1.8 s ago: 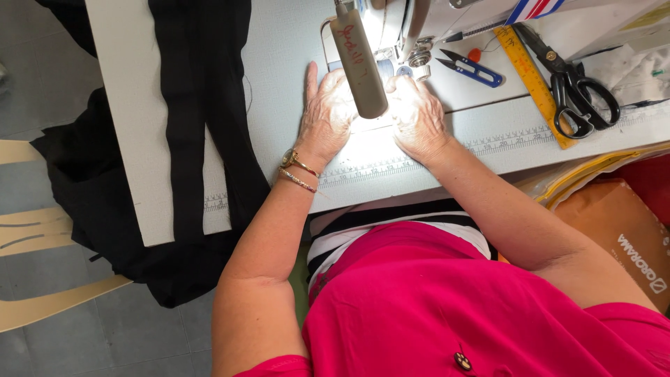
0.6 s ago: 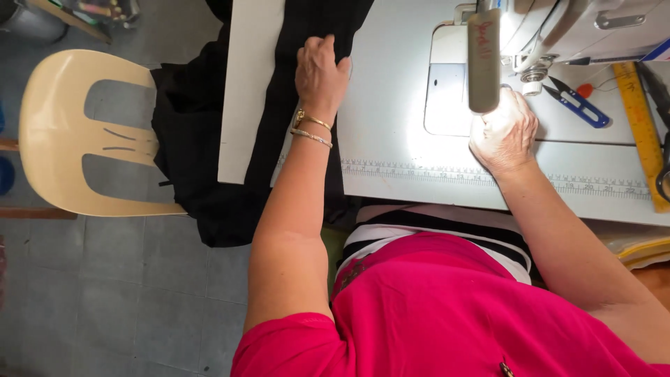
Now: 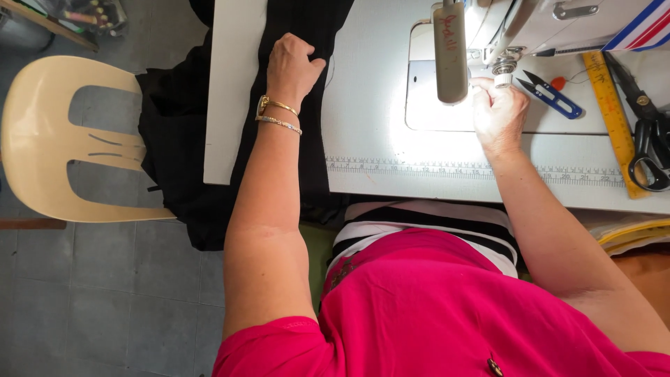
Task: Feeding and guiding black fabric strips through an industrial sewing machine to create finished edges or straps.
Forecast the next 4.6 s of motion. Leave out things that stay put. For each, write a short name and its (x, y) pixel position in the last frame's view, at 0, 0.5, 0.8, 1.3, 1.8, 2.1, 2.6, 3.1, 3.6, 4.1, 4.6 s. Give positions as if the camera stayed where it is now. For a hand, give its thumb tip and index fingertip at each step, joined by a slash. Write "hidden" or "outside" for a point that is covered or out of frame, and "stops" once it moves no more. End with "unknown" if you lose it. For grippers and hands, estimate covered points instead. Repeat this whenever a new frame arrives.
long black fabric strip: (314, 126) (314, 126) (314, 126) (314, 126) (314, 126) (314, 126) (338, 8) (341, 12) (395, 67) (411, 124) (423, 151)
left hand: (310, 63)/(300, 71) (283, 59)/(297, 46) (284, 66)/(293, 52) (275, 71)/(290, 67) (303, 68)/(302, 64) (284, 72)/(291, 67) (331, 40)/(333, 37) (321, 44)/(334, 50) (390, 93)/(397, 105) (409, 118)/(406, 95) (323, 78)/(334, 82)
right hand: (484, 92)/(472, 83) (483, 92)/(474, 83) (485, 91)/(473, 83) (485, 92)/(474, 83) (487, 91)/(475, 82) (488, 92)/(475, 83) (487, 93)/(477, 83) (487, 92)/(476, 83) (468, 101)/(467, 105) (435, 137)/(446, 146) (498, 210)/(479, 201)

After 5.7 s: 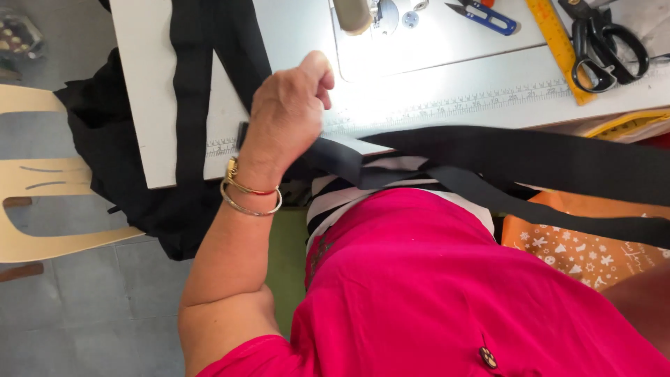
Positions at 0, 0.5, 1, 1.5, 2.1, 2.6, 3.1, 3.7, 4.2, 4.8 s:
long black fabric strip: hidden (480, 163) (401, 171) (383, 148) (389, 144) (417, 121) (426, 127) (415, 134) (411, 134) (404, 145)
left hand: (298, 101)/(326, 93) (398, 160)/(417, 135) (250, 183)/(255, 174) (370, 157)/(349, 154) (368, 77)/(361, 80) (363, 71)/(362, 61) (373, 94)/(392, 52) (380, 67)/(364, 64) (371, 69)/(359, 62) (374, 80)/(375, 69)

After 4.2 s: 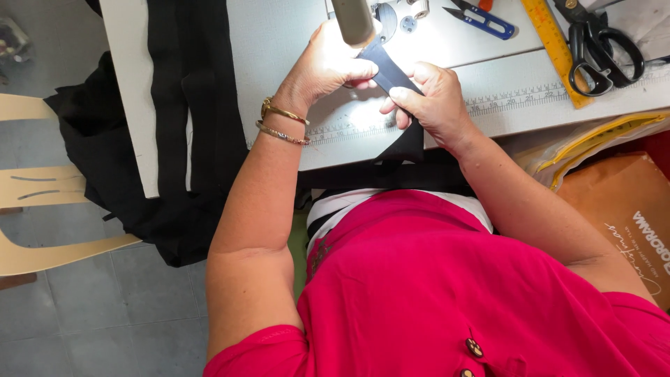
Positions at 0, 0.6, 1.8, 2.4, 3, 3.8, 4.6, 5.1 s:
long black fabric strip: (411, 136) (405, 148) (417, 135) (412, 137) (416, 159) (402, 158) (373, 142) (372, 147)
left hand: (372, 72)/(360, 66) (374, 83)/(375, 71) (370, 74)/(356, 74) (363, 70)/(355, 69) (370, 47)/(346, 54) (356, 50)/(351, 56) (370, 78)/(379, 68) (363, 89)/(373, 84)
right hand: (394, 96)/(398, 97) (400, 97)/(386, 83) (391, 89)/(386, 99) (395, 83)/(393, 87) (394, 77)/(398, 79) (390, 91)/(395, 99) (400, 65)/(389, 56) (381, 72)/(387, 63)

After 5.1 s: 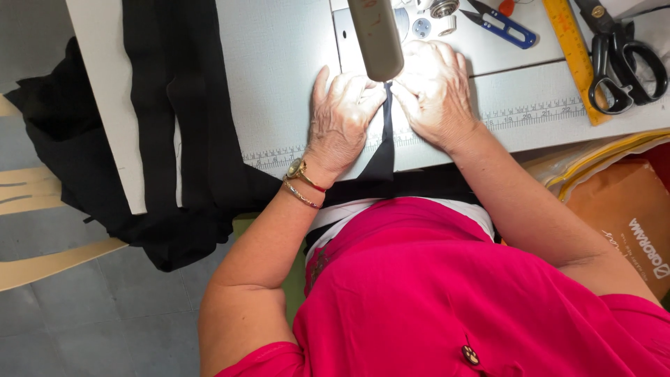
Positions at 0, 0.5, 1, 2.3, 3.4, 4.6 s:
long black fabric strip: (381, 162) (387, 154) (392, 145) (393, 136) (427, 155) (415, 152)
left hand: (373, 101)/(383, 94) (381, 88)/(388, 82) (372, 70)/(388, 59) (382, 53)/(374, 23) (416, 186)/(412, 157) (399, 93)/(386, 70)
right hand: (393, 81)/(399, 70) (396, 75)/(400, 61) (393, 49)/(386, 25) (401, 48)/(393, 20) (422, 139)/(414, 114) (407, 131)/(411, 136)

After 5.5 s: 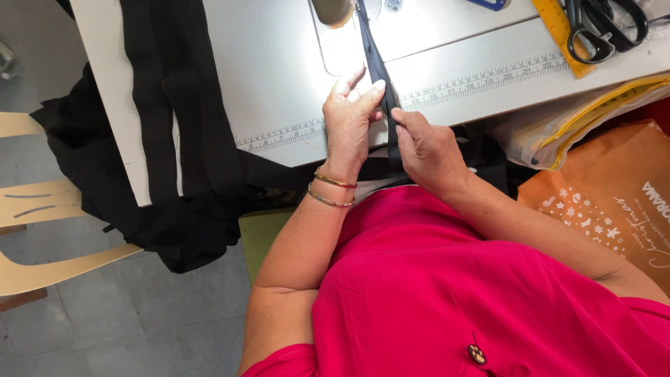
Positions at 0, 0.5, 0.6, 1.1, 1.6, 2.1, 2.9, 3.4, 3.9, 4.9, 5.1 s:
long black fabric strip: (392, 120) (389, 127) (390, 124) (392, 128) (383, 134) (388, 141) (385, 141) (383, 130) (384, 112) stops
left hand: (380, 83)/(365, 64) (383, 93)/(363, 78) (385, 97)/(367, 85) (349, 69)/(355, 66) (366, 70)/(368, 67) (369, 98)/(377, 88) (371, 97)/(379, 86) (366, 81)/(374, 72) (352, 43)/(355, 20) (374, 68)/(355, 50) (375, 73)/(358, 50)
right hand: (401, 127)/(396, 110) (393, 75)/(390, 78) (382, 77)/(382, 75) (385, 95)/(383, 86) (386, 95)/(388, 71) (376, 89)/(377, 83) (377, 97)/(379, 100) (372, 80)/(375, 86) (386, 61)/(386, 67) (395, 115)/(394, 85) (395, 117)/(390, 95)

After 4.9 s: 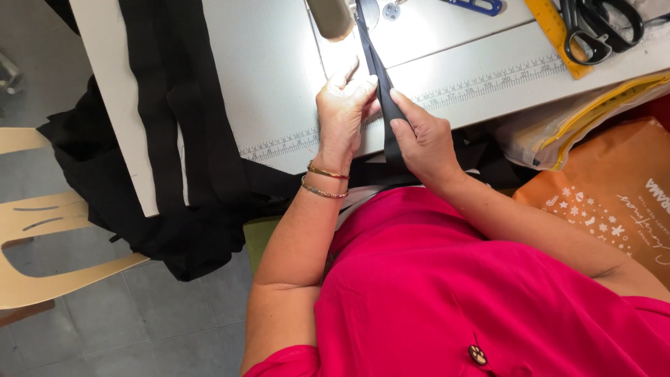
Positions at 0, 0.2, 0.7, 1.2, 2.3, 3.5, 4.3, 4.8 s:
long black fabric strip: (390, 120) (389, 122) (390, 128) (397, 127) (397, 139) (391, 145) (396, 152) (397, 157)
left hand: (374, 78)/(356, 61) (375, 83)/(358, 61) (372, 85)/(357, 71) (380, 94)/(367, 78) (386, 115)/(363, 108) (373, 92)/(377, 80) (371, 96)/(379, 90) (370, 96)/(376, 92)
right hand: (396, 124)/(394, 94) (396, 125)/(391, 104) (383, 79)/(386, 91) (383, 126)/(393, 132) (373, 100)/(404, 103) (380, 101)/(375, 70) (381, 105)/(380, 93) (381, 105)/(380, 91)

